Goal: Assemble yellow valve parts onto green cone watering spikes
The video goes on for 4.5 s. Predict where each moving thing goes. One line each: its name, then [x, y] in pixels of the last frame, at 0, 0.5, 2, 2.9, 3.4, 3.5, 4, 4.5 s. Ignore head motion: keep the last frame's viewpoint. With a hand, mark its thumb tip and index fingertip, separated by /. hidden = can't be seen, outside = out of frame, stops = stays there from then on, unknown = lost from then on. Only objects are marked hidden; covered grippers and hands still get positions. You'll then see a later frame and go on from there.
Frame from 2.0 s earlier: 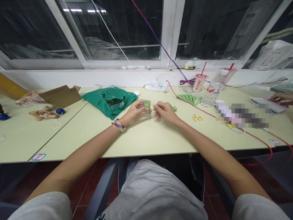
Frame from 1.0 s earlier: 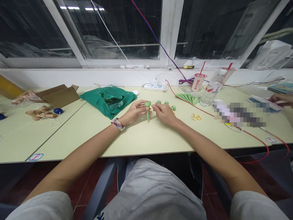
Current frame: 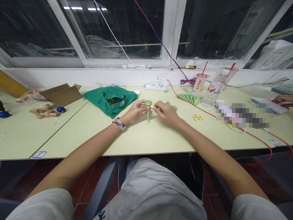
green cone watering spike: [148, 109] [148, 110] [150, 108] [150, 108] [152, 110] [153, 113] [168, 119] [169, 119]
left hand: [150, 108]/[151, 104] [150, 108]/[151, 104] [153, 109]/[152, 102] [154, 111]/[153, 103] [153, 114]/[151, 118] [154, 116]/[154, 119] [151, 110]/[151, 112] [150, 111]/[151, 112]
right hand: [153, 108]/[155, 111] [153, 107]/[155, 109] [152, 105]/[156, 112] [151, 107]/[155, 115] [154, 113]/[150, 109] [156, 114]/[151, 112] [172, 123]/[173, 119] [174, 122]/[175, 120]

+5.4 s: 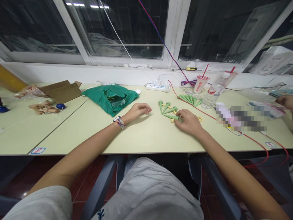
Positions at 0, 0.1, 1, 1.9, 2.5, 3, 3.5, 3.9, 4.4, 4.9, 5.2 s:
green cone watering spike: hidden hidden hidden [196, 99] [142, 101] [133, 99] [136, 99] [136, 99] [136, 101] [139, 101] [143, 103]
yellow valve body: hidden hidden hidden hidden hidden hidden [142, 117] [146, 116] [146, 117] [146, 113] [149, 104]
left hand: [151, 111]/[151, 112] [151, 111]/[151, 112] [151, 111]/[152, 112] [150, 110]/[151, 111] [144, 96]/[144, 96] [134, 93]/[131, 94] [139, 99]/[136, 92] [139, 99]/[136, 92] [137, 99]/[137, 93] [139, 99]/[137, 93] [143, 102]/[142, 94]
right hand: [176, 120]/[177, 117] [176, 119]/[177, 117] [179, 115]/[179, 110] [195, 102]/[198, 98] [144, 107]/[144, 103] [136, 119]/[134, 119] [144, 119]/[140, 122] [149, 115]/[145, 117] [149, 117]/[143, 118] [148, 113]/[145, 113] [150, 105]/[148, 104]

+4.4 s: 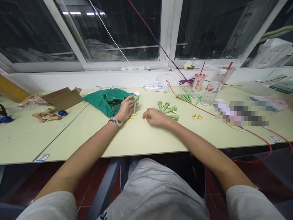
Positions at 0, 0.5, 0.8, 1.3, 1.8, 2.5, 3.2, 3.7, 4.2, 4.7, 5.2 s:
green cone watering spike: [136, 103] [138, 103] [142, 105] [145, 106] [145, 106] [147, 106] [145, 104] [143, 105] [143, 106] [143, 106] [145, 107]
yellow valve body: [146, 119] [146, 114] [148, 105] [147, 103] [147, 103] [148, 104] [149, 105] [146, 104] [146, 106] [146, 105] [147, 108]
small yellow valve screw: hidden hidden hidden hidden hidden hidden hidden hidden hidden [166, 102] [151, 105]
left hand: [136, 101]/[136, 95] [138, 101]/[136, 95] [142, 103]/[141, 96] [144, 105]/[142, 100] [145, 106]/[143, 102] [147, 106]/[143, 103] [149, 106]/[143, 102] [146, 102]/[144, 98] [147, 105]/[145, 99] [147, 104]/[144, 99] [149, 106]/[146, 101]
right hand: [149, 118]/[143, 119] [148, 114]/[145, 114] [149, 106]/[148, 105] [148, 103]/[149, 102] [148, 103]/[148, 104] [149, 103]/[148, 103] [150, 103]/[149, 103] [157, 102]/[155, 102] [199, 115]/[195, 115] [170, 104]/[167, 103] [155, 106]/[153, 106]

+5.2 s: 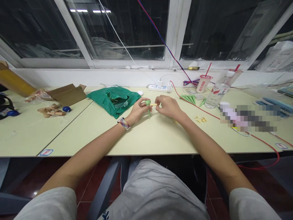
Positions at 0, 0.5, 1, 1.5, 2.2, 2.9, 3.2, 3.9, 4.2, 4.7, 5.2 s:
left hand: [152, 106]/[149, 101] [153, 106]/[150, 103] [152, 106]/[150, 104] [153, 107]/[152, 103] [152, 109]/[150, 109] [153, 109]/[156, 101] [153, 108]/[155, 102] [153, 109]/[153, 102] [153, 108]/[151, 103] [154, 108]/[151, 105] [154, 110]/[151, 107]
right hand: [158, 106]/[157, 106] [156, 105]/[152, 105] [153, 106]/[152, 107] [153, 104]/[155, 108] [155, 108]/[153, 109] [154, 105]/[156, 111] stops

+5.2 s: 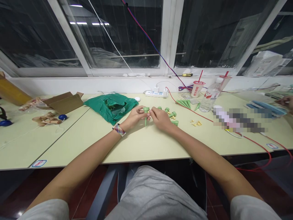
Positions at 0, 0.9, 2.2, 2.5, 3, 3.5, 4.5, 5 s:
green cone watering spike: [146, 115] [147, 113] [147, 113] [148, 117] [162, 127] stops
yellow valve body: [149, 114] [150, 114] [147, 117] [145, 121] [159, 130] stops
left hand: [151, 115]/[148, 113] [152, 117]/[150, 112] [144, 117]/[144, 120] [144, 116]/[147, 120] [145, 113]/[148, 115] stops
right hand: [149, 110]/[153, 116] [150, 107]/[152, 117] [151, 114]/[147, 109] [151, 120]/[149, 116] [165, 132]/[164, 128] stops

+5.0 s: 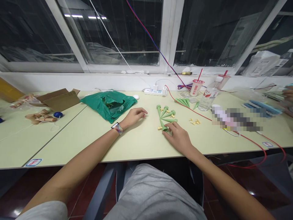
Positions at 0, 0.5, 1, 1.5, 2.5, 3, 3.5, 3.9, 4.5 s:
left hand: [145, 113]/[147, 115] [145, 113]/[147, 115] [145, 113]/[147, 115] [145, 113]/[147, 115] [145, 114]/[147, 115] [145, 114]/[147, 116] [145, 114]/[147, 115] [144, 112]/[147, 113] [134, 118]/[135, 116]
right hand: [165, 131]/[165, 128] [164, 132]/[164, 128] [163, 132]/[164, 128] [164, 131]/[164, 129] [165, 130]/[165, 130] [165, 130]/[166, 130] [188, 119]/[185, 115] [198, 122]/[197, 122] [196, 118]/[194, 120]

